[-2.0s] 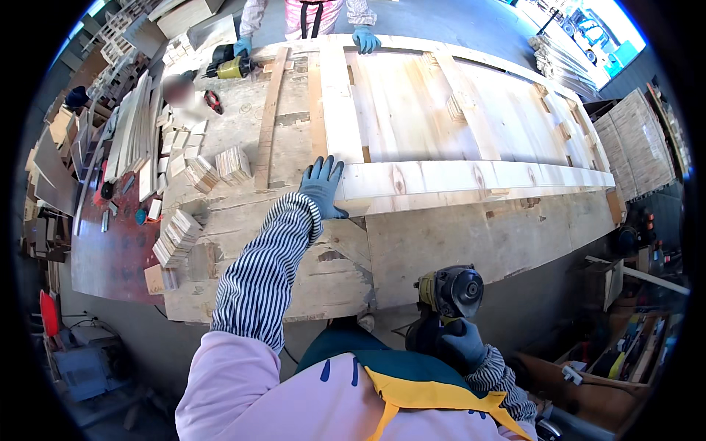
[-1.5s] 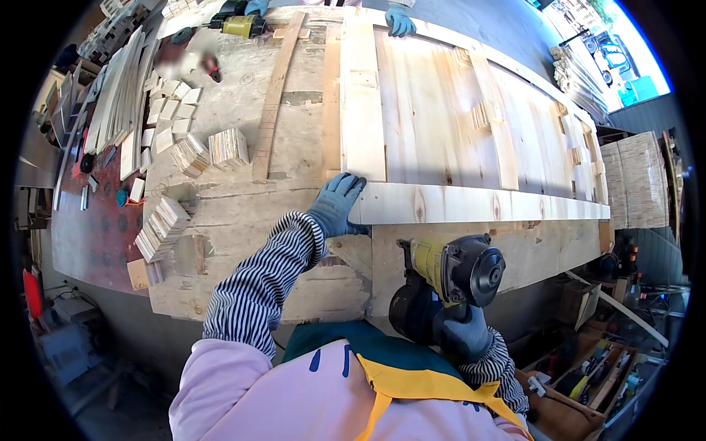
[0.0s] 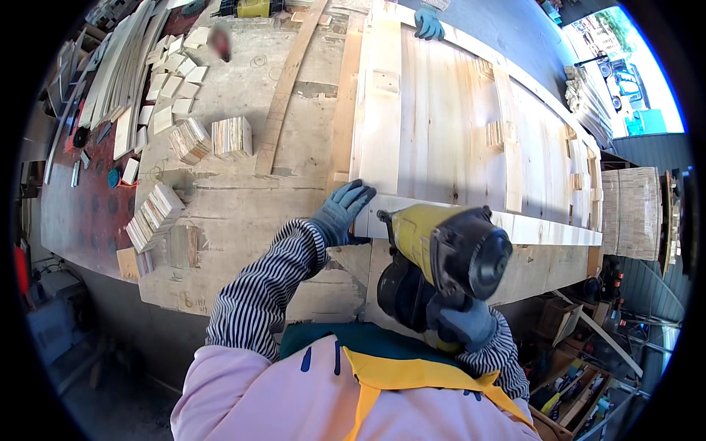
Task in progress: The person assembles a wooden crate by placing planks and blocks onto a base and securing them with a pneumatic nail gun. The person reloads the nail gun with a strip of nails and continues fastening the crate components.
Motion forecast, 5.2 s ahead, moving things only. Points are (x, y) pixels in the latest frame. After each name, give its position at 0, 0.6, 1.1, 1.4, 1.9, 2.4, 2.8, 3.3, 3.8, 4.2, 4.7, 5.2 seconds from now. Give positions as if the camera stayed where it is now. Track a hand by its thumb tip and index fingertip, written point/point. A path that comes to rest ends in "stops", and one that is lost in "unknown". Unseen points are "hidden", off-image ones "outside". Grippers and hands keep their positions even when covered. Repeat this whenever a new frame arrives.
yellow and black pneumatic nail gun: (441, 262) (438, 263) (464, 320) (491, 341) (518, 339) (551, 254) (554, 256) (549, 282) (566, 303) (585, 289) (609, 257) (602, 247)
left hand: (366, 239)/(371, 190) (365, 238)/(371, 188) (352, 238)/(359, 185) (431, 261)/(450, 219) (490, 239)/(498, 204) (494, 242)/(499, 208) (495, 244)/(500, 207) (485, 240)/(492, 205) (546, 255)/(557, 235) (566, 243)/(573, 225) stops
right hand: (437, 316)/(431, 288) (434, 308)/(429, 301) (460, 355)/(458, 339) (480, 366)/(478, 356) (509, 361)/(507, 353) (549, 280)/(546, 280) (552, 286)/(547, 277) (548, 309)/(543, 301) (560, 319)/(558, 314) (581, 301)/(578, 298) (606, 271)/(605, 268) (600, 261)/(598, 260)

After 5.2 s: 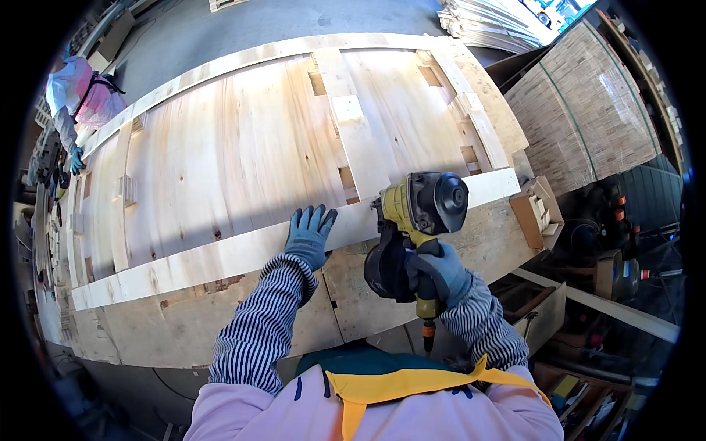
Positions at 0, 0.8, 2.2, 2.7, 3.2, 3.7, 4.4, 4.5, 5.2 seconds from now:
yellow and black pneumatic nail gun: (415, 220) (480, 307) (557, 209) (557, 218) (551, 230) (550, 262) (571, 303) (564, 315) (540, 323)
left hand: (332, 245)/(331, 205) (326, 251)/(328, 211) (491, 205)/(486, 174) (490, 204)/(485, 174) (486, 203)/(486, 172) (489, 200)/(483, 166) (490, 199)/(482, 166) (487, 200)/(484, 168) (510, 245)/(500, 246)
right hand: (419, 262)/(416, 259) (471, 341)/(468, 337) (562, 234)/(557, 232) (560, 245)/(557, 239) (556, 255)/(551, 250) (552, 287)/(546, 285) (566, 317)/(563, 315) (558, 326)/(557, 326) (536, 329)/(537, 334)

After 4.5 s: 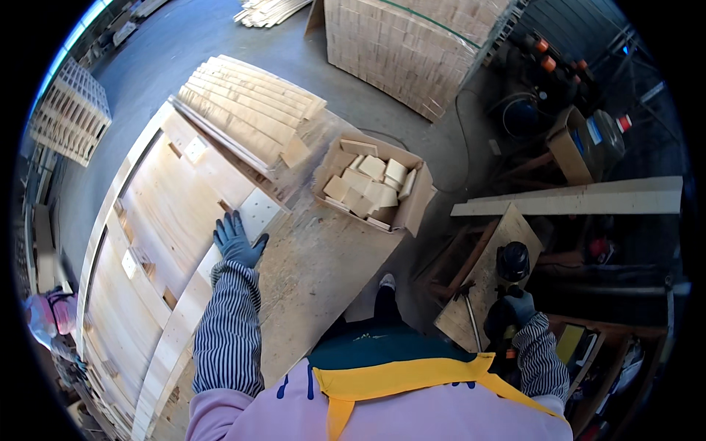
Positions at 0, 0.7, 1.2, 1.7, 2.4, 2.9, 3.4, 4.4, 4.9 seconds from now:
left hand: (264, 240)/(233, 215) (357, 246)/(350, 250) (361, 243)/(352, 243) (333, 267)/(318, 286) (356, 126)/(329, 120) (367, 93)/(351, 102) (295, 52)/(282, 63) (217, 69)/(214, 78) (199, 101)/(199, 108)
right hand: (503, 299)/(503, 297) (492, 293)/(503, 290) (496, 231)/(507, 224) (462, 116)/(463, 110) (424, 105)/(423, 104) (360, 48)/(361, 52) (323, 46)/(323, 49) (221, 33)/(224, 34) (178, 50)/(180, 51)

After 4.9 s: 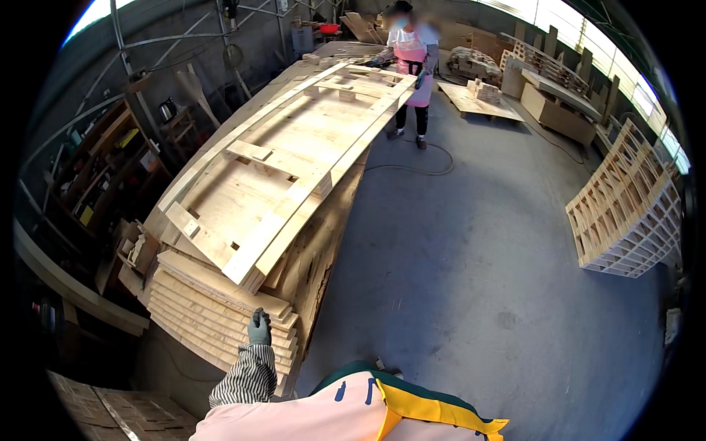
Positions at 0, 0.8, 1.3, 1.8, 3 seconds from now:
wooden crate base with planks and blocks: (300, 143) (277, 153) (280, 153) (280, 149) (288, 140)
left hand: (260, 317)/(259, 310) (228, 282)/(235, 285) (270, 290)/(276, 291) (272, 287)/(279, 284) (251, 226)/(264, 231)
right hand: (475, 405)/(478, 406) (384, 294)/(389, 288) (261, 265)/(268, 252) (265, 265)/(281, 268) (262, 253)/(285, 256)

